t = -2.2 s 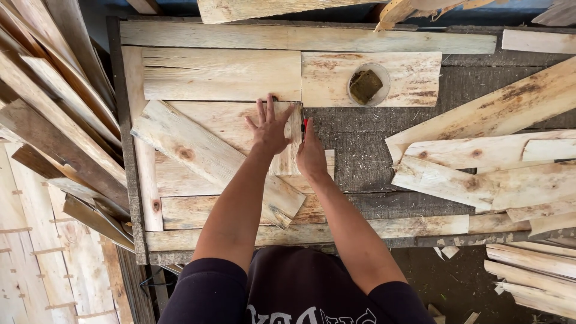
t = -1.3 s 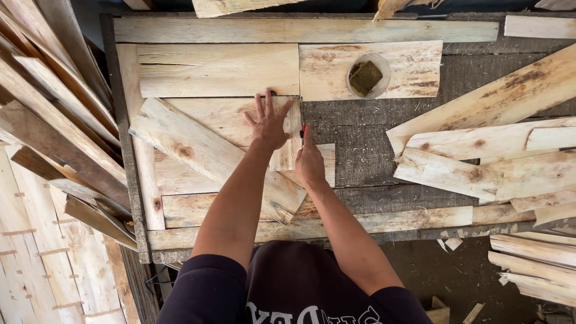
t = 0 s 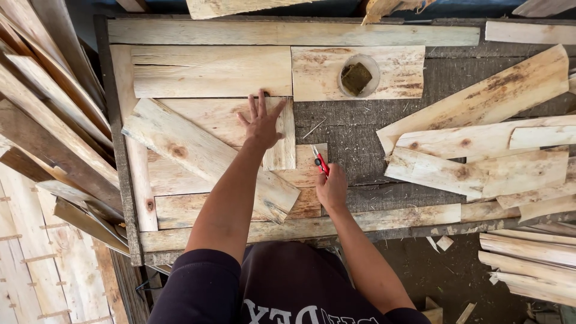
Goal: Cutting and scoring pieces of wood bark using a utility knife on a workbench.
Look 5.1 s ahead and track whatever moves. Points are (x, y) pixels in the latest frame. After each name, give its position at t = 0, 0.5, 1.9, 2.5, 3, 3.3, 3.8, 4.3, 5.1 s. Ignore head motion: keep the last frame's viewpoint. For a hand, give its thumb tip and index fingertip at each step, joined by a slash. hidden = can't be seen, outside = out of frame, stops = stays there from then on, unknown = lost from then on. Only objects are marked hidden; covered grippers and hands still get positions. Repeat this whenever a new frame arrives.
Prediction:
left hand: (284, 137)/(285, 100) (286, 141)/(272, 92) (282, 129)/(274, 92) (275, 125)/(268, 90) (282, 136)/(279, 98) (285, 138)/(278, 99) (282, 134)/(280, 105) (288, 144)/(280, 105) (286, 145)/(280, 104)
right hand: (322, 170)/(327, 169) (286, 169)/(294, 138) (287, 100)/(286, 66) (284, 107)/(285, 65) (284, 108)/(284, 66) (283, 107)/(283, 66) (283, 106)/(284, 66) (295, 84)/(286, 66) (316, 168)/(323, 155)

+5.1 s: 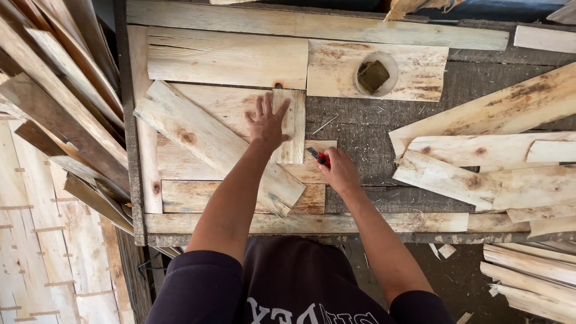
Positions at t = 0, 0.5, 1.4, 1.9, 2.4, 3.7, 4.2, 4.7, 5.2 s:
red utility knife: (321, 158) (324, 134) (308, 118) (307, 123) (308, 125) (311, 128) (309, 122) (308, 124) (308, 130)
right hand: (319, 166)/(328, 154) (319, 143)/(324, 142) (304, 129)/(312, 122) (303, 134)/(314, 126) (303, 139)/(315, 127) (308, 139)/(314, 134) (305, 132)/(311, 127) (304, 135)/(311, 128) (302, 143)/(316, 132)

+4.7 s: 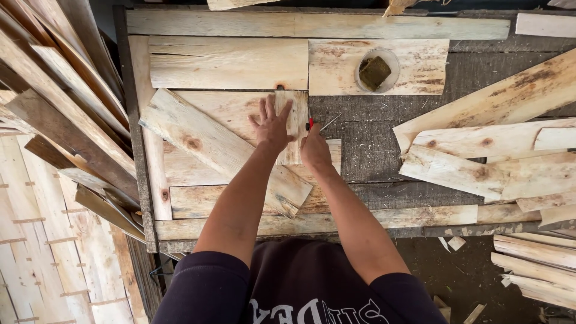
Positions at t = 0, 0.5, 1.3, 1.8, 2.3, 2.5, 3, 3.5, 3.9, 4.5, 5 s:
red utility knife: (310, 125) (310, 131) (309, 141) (309, 149) (310, 156) (309, 158) (310, 166) (309, 178) (316, 190) (330, 137) (325, 142)
right hand: (306, 136)/(313, 129) (305, 144)/(318, 132) (304, 153)/(313, 146) (304, 163)/(314, 154) (304, 170)/(316, 159) (304, 172)/(317, 160) (304, 181)/(318, 167) (304, 193)/(316, 181) (315, 201)/(321, 194) (319, 141)/(325, 145) (325, 148)/(328, 147)

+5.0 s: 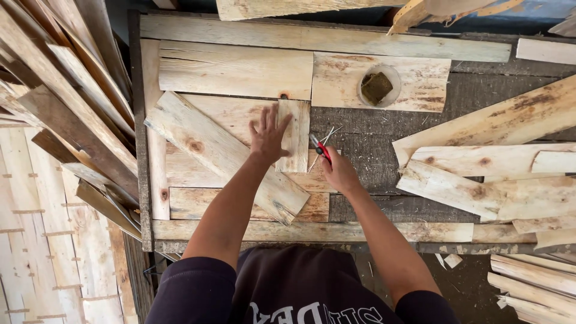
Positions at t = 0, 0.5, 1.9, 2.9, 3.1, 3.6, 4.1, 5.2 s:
red utility knife: (322, 150) (307, 143) (296, 148) (291, 146) (291, 146) (291, 146) (306, 140) (316, 138)
left hand: (290, 158)/(289, 112) (288, 155)/(288, 122) (284, 166)/(289, 123) unknown
right hand: (321, 157)/(324, 156) (309, 154)/(309, 148) (304, 151)/(296, 145) (309, 149)/(294, 142) (308, 147)/(292, 142) (310, 148)/(292, 143) (310, 150)/(306, 144) (305, 147)/(310, 147)

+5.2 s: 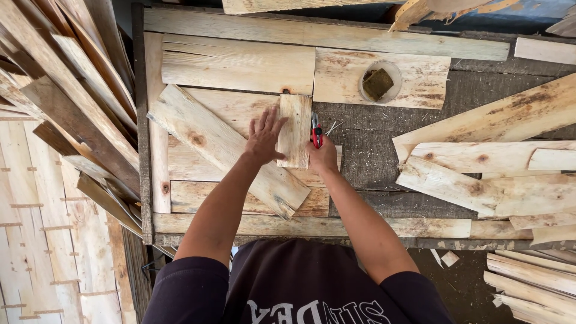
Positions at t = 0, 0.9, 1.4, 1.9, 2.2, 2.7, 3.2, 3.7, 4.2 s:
red utility knife: (317, 134) (334, 130) (324, 131) (320, 128) (319, 128) (319, 128) (301, 126) (287, 132) (290, 133)
small rectangular wood veneer piece: (294, 131) (318, 160) (296, 132) stops
left hand: (285, 161)/(285, 115) (310, 145)/(306, 143) (280, 141)/(281, 139) (278, 143)/(273, 130) (277, 135)/(273, 126) (275, 128)/(271, 106) (263, 111)/(265, 94) (267, 116)/(268, 98) (270, 120)/(269, 100)
right hand: (306, 143)/(311, 143) (328, 146)/(329, 143) (313, 137)/(314, 132) (308, 137)/(311, 133) (309, 137)/(312, 133) (310, 137)/(313, 134) (296, 133)/(303, 121) (286, 140)/(288, 121) (288, 141)/(291, 123)

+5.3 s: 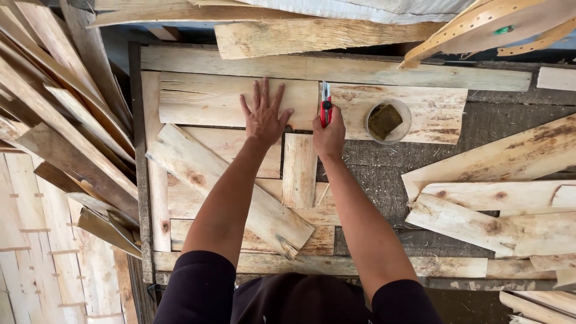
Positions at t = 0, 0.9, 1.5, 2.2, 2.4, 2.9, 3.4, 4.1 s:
red utility knife: (326, 108) (325, 99) (335, 101) (322, 150) (321, 149) (303, 157) (321, 163) (322, 159)
left hand: (294, 109)/(282, 83) (295, 111)/(280, 82) (293, 111)/(284, 84) (284, 122)/(292, 105) (274, 126)/(289, 106) (260, 127)/(285, 108) (291, 150)/(285, 105) (291, 148)/(284, 104)
right hand: (316, 116)/(323, 108) (313, 106)/(321, 95) (320, 105)/(328, 98) (310, 156)/(321, 156) (309, 156)/(321, 156) (300, 162)/(307, 159) (310, 167)/(320, 168) (309, 165)/(318, 162)

